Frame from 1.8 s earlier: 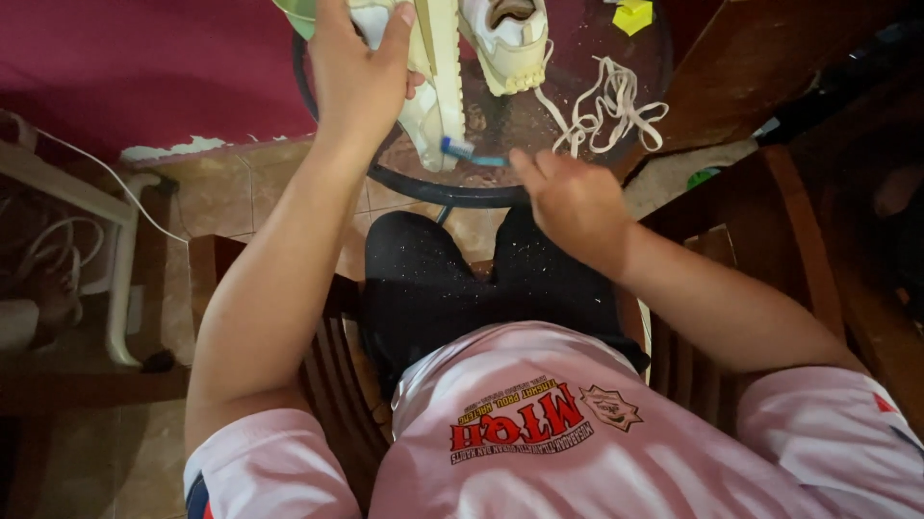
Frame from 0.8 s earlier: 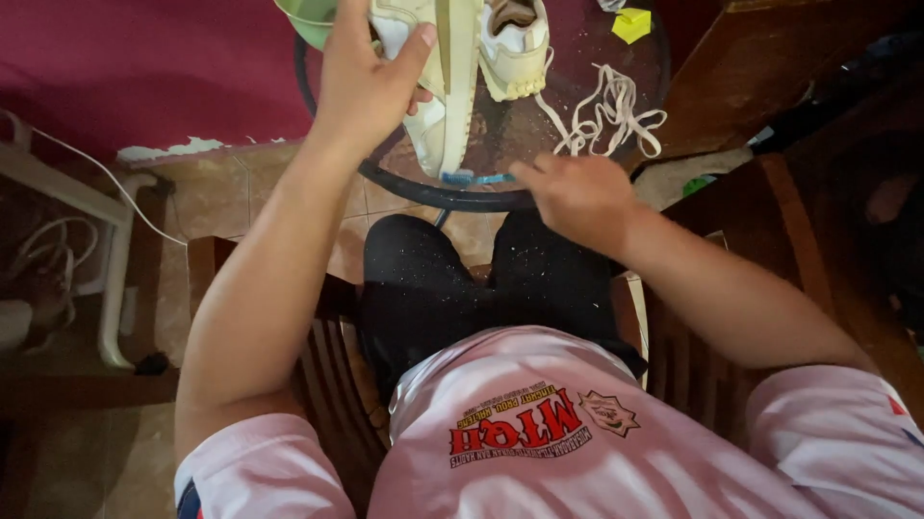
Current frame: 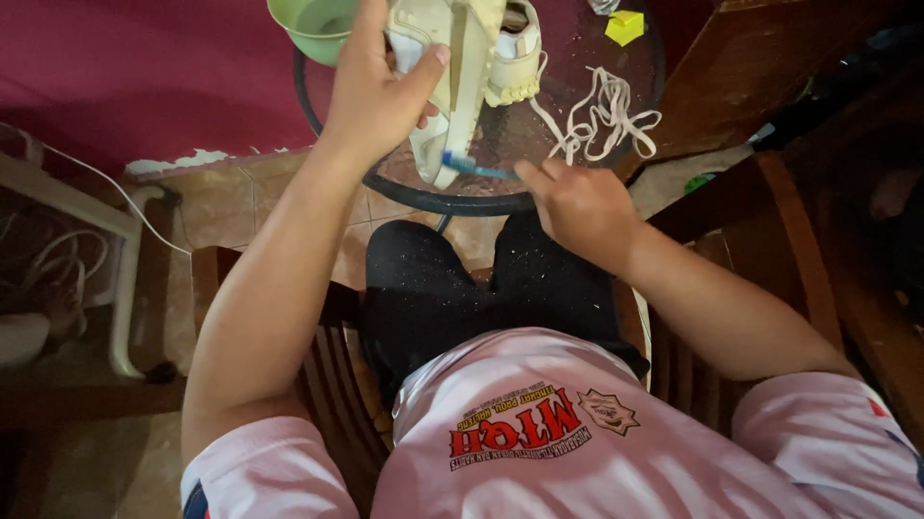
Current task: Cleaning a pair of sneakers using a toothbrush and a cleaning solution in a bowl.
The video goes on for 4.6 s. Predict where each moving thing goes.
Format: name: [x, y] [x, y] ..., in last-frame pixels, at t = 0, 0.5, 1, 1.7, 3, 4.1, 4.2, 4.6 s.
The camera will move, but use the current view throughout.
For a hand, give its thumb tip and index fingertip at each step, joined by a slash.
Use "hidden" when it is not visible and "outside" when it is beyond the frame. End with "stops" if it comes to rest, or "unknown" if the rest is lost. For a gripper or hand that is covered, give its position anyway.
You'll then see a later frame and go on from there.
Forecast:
white sneaker with cream studded sole: [448, 78] [450, 85] [423, 82] [430, 79] [439, 85] [451, 84] [453, 86] [472, 86]
blue toothbrush: [501, 173] [511, 71] [474, 165] [469, 177] [469, 163] [516, 18] [505, 47] [520, 83]
left hand: [439, 46]/outside [448, 43]/outside [376, 4]/outside outside [409, 0]/[424, 15] [429, 45]/outside [399, 28]/outside [435, 22]/outside
right hand: [543, 185]/[520, 174] [542, 103]/[523, 83] [513, 176]/[488, 157] [507, 177]/[483, 161] [516, 164]/[488, 157] [593, 57]/[542, 26] [581, 69]/[529, 40] [559, 119]/[529, 101]

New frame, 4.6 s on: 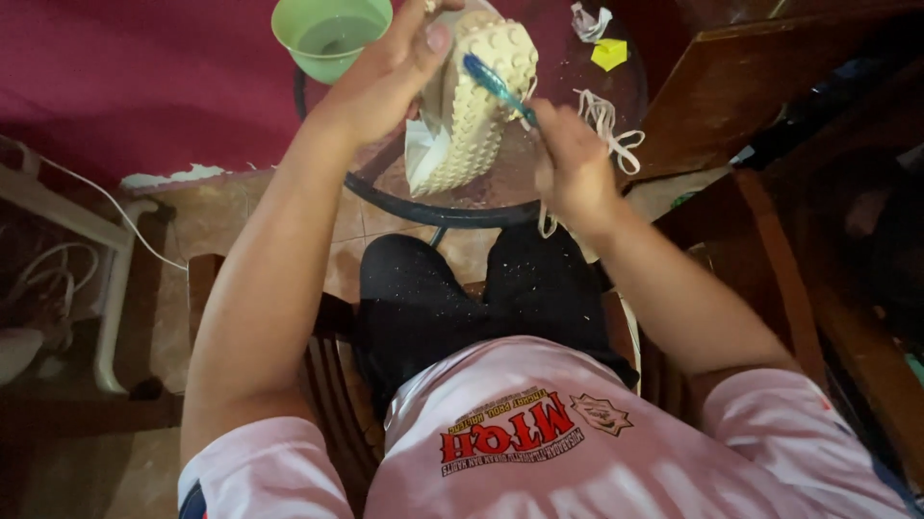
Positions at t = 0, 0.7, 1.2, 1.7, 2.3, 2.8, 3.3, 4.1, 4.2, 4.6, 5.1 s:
white sneaker with cream studded sole: [469, 101] [478, 107] [457, 100] [446, 94] [441, 97] [444, 96] [435, 98] [444, 99] stops
blue toothbrush: [514, 101] [496, 137] [491, 128] [483, 154] [471, 154] [471, 174] [472, 183] [506, 144] [509, 164] [506, 151] [486, 149]
left hand: [436, 41]/outside [454, 50]/outside [439, 40]/outside [433, 52]/outside [419, 51]/[407, 14] [420, 45]/[416, 15] [401, 43]/[406, 7] [424, 52]/[423, 2] [431, 52]/[431, 9] [436, 48]/outside [429, 49]/outside
right hand: [550, 135]/[522, 117] [499, 176]/[488, 162] [487, 169]/[476, 173] [484, 190]/[474, 194] [479, 192]/[467, 191] [480, 209]/[469, 203] [485, 211]/[475, 202] [543, 138]/[524, 139] [551, 160]/[528, 150] [549, 146]/[521, 143] [543, 161]/[511, 146]

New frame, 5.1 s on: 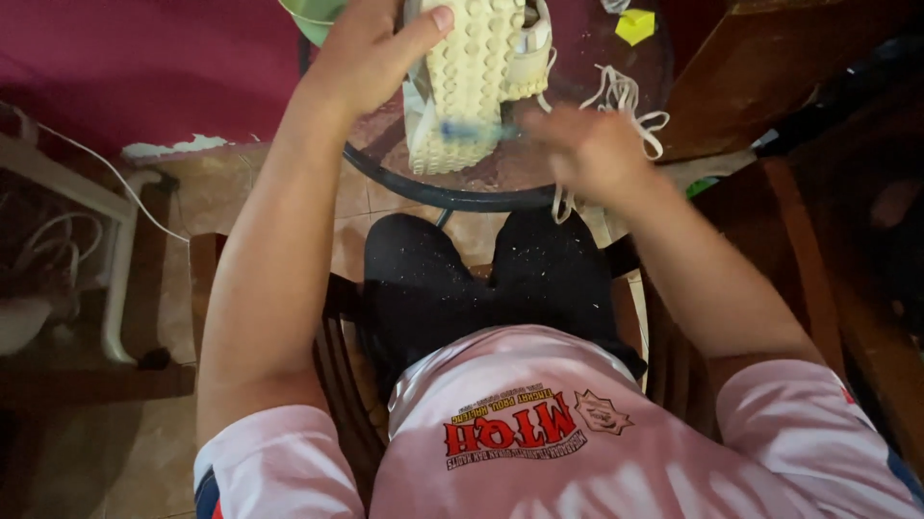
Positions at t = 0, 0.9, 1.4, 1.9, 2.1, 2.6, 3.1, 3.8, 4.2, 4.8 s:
white sneaker with cream studded sole: [462, 75] [460, 77] [466, 77] [455, 77] [449, 70] [440, 72] [450, 76] [432, 76] [424, 79] [435, 72]
blue toothbrush: [500, 131] [519, 153] [530, 105] [546, 41] [526, 107] [526, 145] [465, 176] [474, 188] [500, 175] [464, 178]
left hand: [444, 21]/outside [440, 17]/outside [449, 19]/outside [431, 16]/outside [417, 13]/outside outside outside/[422, 10] outside/[403, 23] outside/[386, 17] outside/[400, 14]

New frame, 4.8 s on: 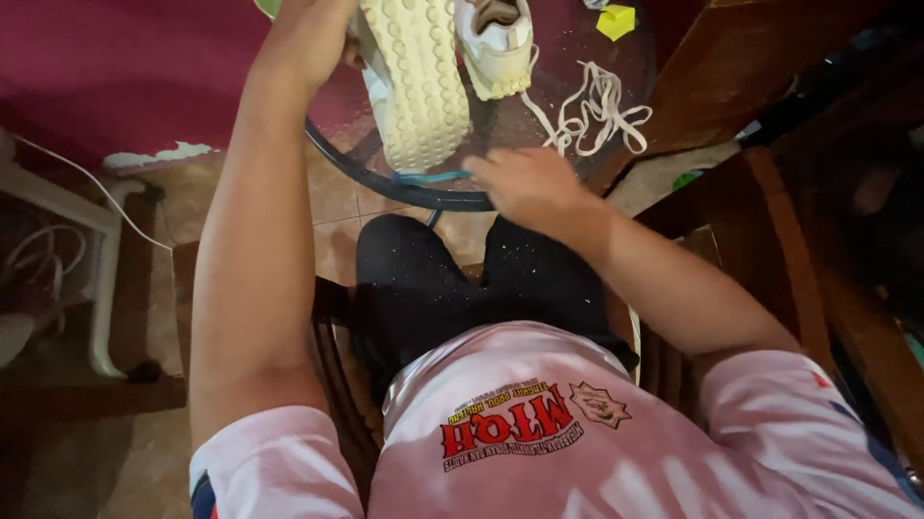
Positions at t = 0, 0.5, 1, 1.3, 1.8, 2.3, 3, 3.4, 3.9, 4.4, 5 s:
white sneaker with cream studded sole: [416, 69] [417, 69] [412, 69] [430, 65] [436, 65] [449, 74] [453, 72] [442, 75] [453, 71] [442, 71] [431, 67]
blue toothbrush: [450, 176] [478, 167] [494, 159] [449, 155] [515, 140] [487, 110] [533, 78] [537, 64] [556, 57] [534, 69] [538, 49]
left hand: outside/[378, 11] outside/[375, 20] outside/[376, 23] outside/[402, 5] outside [436, 14]/outside [441, 14]/outside [424, 29]/outside [447, 40]/outside [428, 26]/outside [409, 19]/outside
right hand: [487, 180]/[473, 167] [502, 170]/[490, 166] [520, 169]/[513, 163] [481, 165]/[481, 163] [544, 151]/[534, 144] [521, 124]/[509, 104] [556, 109]/[546, 123] [555, 105]/[540, 98] [562, 115]/[549, 129] [538, 122]/[522, 125] [564, 56]/[558, 51]

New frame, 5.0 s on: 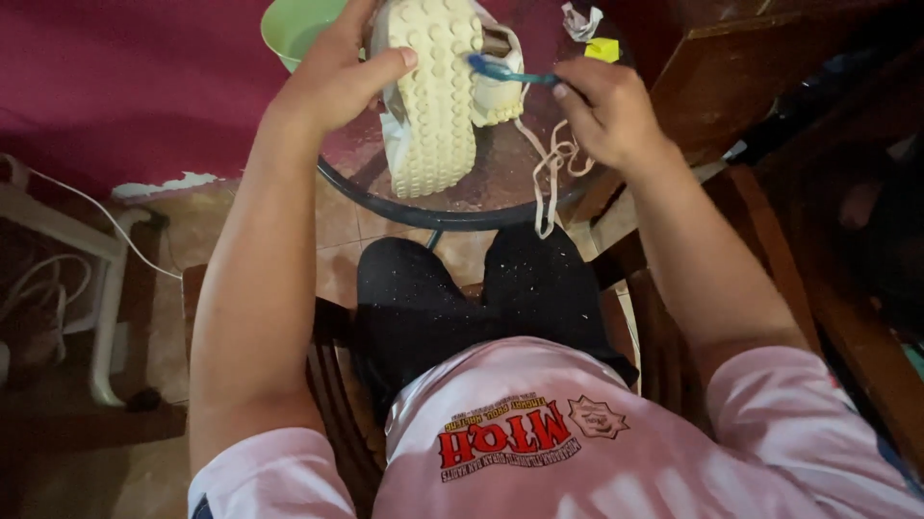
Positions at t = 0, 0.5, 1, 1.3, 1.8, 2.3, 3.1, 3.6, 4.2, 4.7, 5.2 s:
blue toothbrush: [530, 78] [524, 71] [561, 63] [538, 101] [549, 118] [511, 140] [510, 150] [518, 154] [496, 157] [445, 181] [450, 191]
left hand: [410, 55]/outside [419, 65]/outside [404, 58]/outside [410, 63]/outside [427, 61]/[422, 14] [423, 57]/[422, 22] [407, 54]/[405, 7] [406, 53]/[404, 7] [406, 55]/[395, 32] [421, 56]/[405, 18] [416, 49]/[397, 15]
right hand: [555, 84]/[549, 80] [562, 67]/[561, 67] [588, 69]/[586, 73] [560, 106]/[557, 102] [572, 118]/[565, 119] [542, 136]/[530, 136] [542, 143]/[531, 143] [546, 154]/[529, 154] [528, 157]/[509, 151] [477, 182]/[485, 190] [479, 192]/[479, 194]

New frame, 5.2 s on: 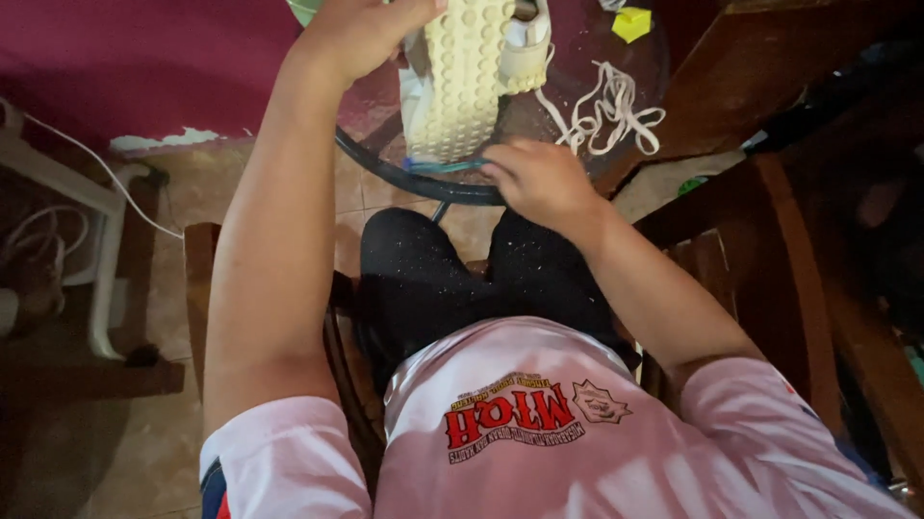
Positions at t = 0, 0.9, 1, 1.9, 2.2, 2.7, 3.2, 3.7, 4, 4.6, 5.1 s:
white sneaker with cream studded sole: [456, 68] [439, 67] [447, 69] [442, 68] [439, 66] [431, 67] [430, 62] [440, 60] [447, 60] [457, 61] [461, 94]
blue toothbrush: [463, 166] [513, 170] [481, 184] [462, 170] [499, 172] [516, 158] [523, 153] [527, 131] [515, 126] [541, 57] [653, 117]
left hand: [441, 10]/outside [427, 14]/outside [437, 10]/outside [413, 0]/[398, 9] [407, 1]/[389, 23] outside/[383, 27] outside/[390, 7] outside outside [442, 10]/outside [429, 177]/[458, 38]
right hand: [493, 169]/[493, 171] [534, 178]/[534, 178] [509, 185]/[505, 184] [487, 175]/[495, 170] [517, 177]/[527, 177] [540, 166]/[540, 168] [556, 169]/[541, 167] [552, 133]/[546, 128] [546, 128]/[540, 123] [575, 63]/[570, 58] [663, 126]/[651, 126]

